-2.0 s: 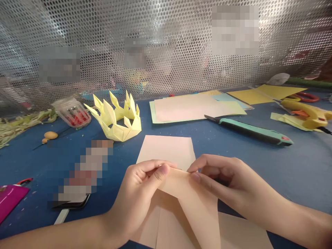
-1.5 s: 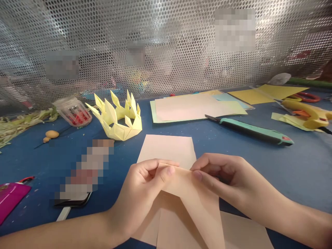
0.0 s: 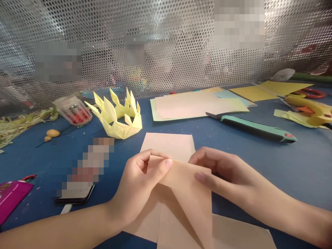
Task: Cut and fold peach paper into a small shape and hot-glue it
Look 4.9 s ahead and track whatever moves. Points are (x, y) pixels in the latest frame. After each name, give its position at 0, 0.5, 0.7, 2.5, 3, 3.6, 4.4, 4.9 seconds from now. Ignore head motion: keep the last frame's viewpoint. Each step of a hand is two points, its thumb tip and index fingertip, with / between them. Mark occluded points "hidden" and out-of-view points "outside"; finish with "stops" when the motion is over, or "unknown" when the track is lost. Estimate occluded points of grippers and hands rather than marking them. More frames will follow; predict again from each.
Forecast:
folded peach paper: (190, 192) (192, 176) (192, 178) (209, 141) (207, 150) (196, 172) (184, 191) (192, 196)
teal and black utility knife: (254, 128) (254, 128) (254, 128) (254, 128) (254, 128) (254, 128) (254, 128) (241, 121)
flat peach paper sheet: (224, 234) (224, 234) (224, 234) hidden (218, 201) (222, 198) stops
left hand: (172, 158)/(169, 165) (177, 170)/(171, 179) (178, 170)/(173, 178) unknown
right hand: (192, 172)/(192, 177) (195, 157)/(194, 168) (196, 163)/(193, 171) (222, 129)/(216, 136) (225, 138)/(220, 139) (216, 166)/(214, 169) (211, 138)/(211, 145) (225, 112)/(227, 116)

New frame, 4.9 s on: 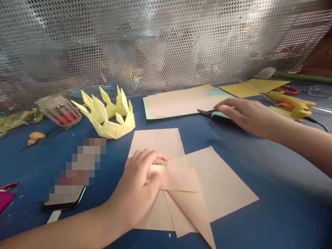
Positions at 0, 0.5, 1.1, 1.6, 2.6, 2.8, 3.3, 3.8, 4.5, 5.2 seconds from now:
folded peach paper: (184, 190) (186, 201) (184, 203) (188, 219) (182, 206) stops
teal and black utility knife: (228, 116) (225, 114) (220, 161) (214, 164) (205, 161) (205, 163) (203, 162) (203, 162) stops
left hand: (155, 171)/(167, 167) (182, 191)/(183, 174) (171, 173)/(173, 184) (182, 203)/(193, 189) outside/(220, 227) outside/(221, 229) outside/(220, 227) outside/(218, 223) outside/(217, 224) outside/(218, 225)
right hand: (214, 108)/(216, 112) (223, 119)/(224, 113) (218, 176)/(212, 158) (213, 176)/(191, 154) (201, 173)/(182, 151) (200, 174)/(180, 150) (199, 171)/(180, 150) (198, 170)/(181, 149) (196, 169)/(180, 148) (195, 169)/(181, 150)

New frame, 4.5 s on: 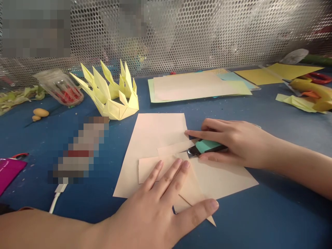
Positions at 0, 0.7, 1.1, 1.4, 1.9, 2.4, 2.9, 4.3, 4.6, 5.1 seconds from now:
folded peach paper: (184, 185) (184, 184) (186, 186) (187, 186) (187, 187) (187, 187) (187, 187) (190, 182) stops
teal and black utility knife: (209, 147) (208, 147) (208, 148) (209, 147) (208, 149) (207, 149) (206, 150) (206, 155) (204, 155) (203, 155)
left hand: outside/(219, 203) outside/(219, 204) (197, 245)/(221, 204) outside/(226, 209) outside/(227, 211) (182, 238)/(225, 208) outside/(226, 209) (191, 241)/(221, 215) (192, 243)/(224, 215) (194, 240)/(223, 217)
right hand: (201, 153)/(186, 132) (201, 153)/(187, 134) (201, 159)/(185, 135) (200, 160)/(194, 143) (198, 159)/(198, 146) (195, 157)/(196, 146) (195, 158)/(196, 145) (207, 157)/(199, 154) (206, 159)/(197, 155) (204, 159)/(196, 154)

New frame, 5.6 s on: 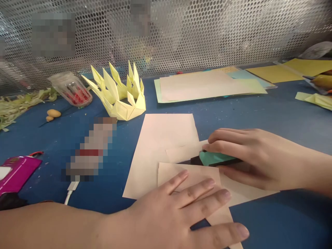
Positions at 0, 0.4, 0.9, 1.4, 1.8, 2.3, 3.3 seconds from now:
folded peach paper: (203, 188) (211, 191) (213, 190) (213, 191) (214, 191) (214, 192) (208, 192)
teal and black utility knife: (218, 158) (219, 158) (216, 159) (214, 159) (213, 160) (208, 161) (236, 110)
left hand: outside/(245, 230) (188, 224)/(208, 197) (197, 227)/(212, 197) (202, 230)/(217, 200) (203, 231)/(218, 202) (200, 229)/(218, 203) (205, 238)/(242, 232)

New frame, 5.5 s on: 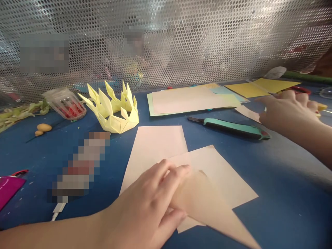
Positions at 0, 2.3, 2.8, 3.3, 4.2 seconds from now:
folded peach paper: (205, 202) (176, 183) stops
narrow peach paper strip: (249, 113) (237, 117) stops
right hand: (250, 104)/(255, 99) (188, 176)/(172, 169) (198, 179)/(177, 181) (200, 180)/(176, 180) (194, 179)/(183, 182)

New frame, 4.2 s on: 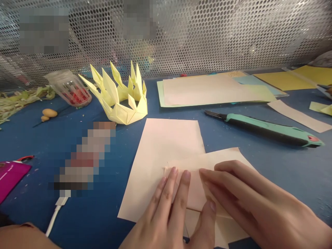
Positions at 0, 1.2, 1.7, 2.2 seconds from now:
folded peach paper: (195, 192) (200, 191) (200, 190) (204, 191)
left hand: (177, 215)/(188, 183) (187, 224)/(214, 193) unknown
right hand: (219, 193)/(201, 192) (212, 173)/(200, 171) (207, 172)/(199, 174) (216, 171)/(198, 174)

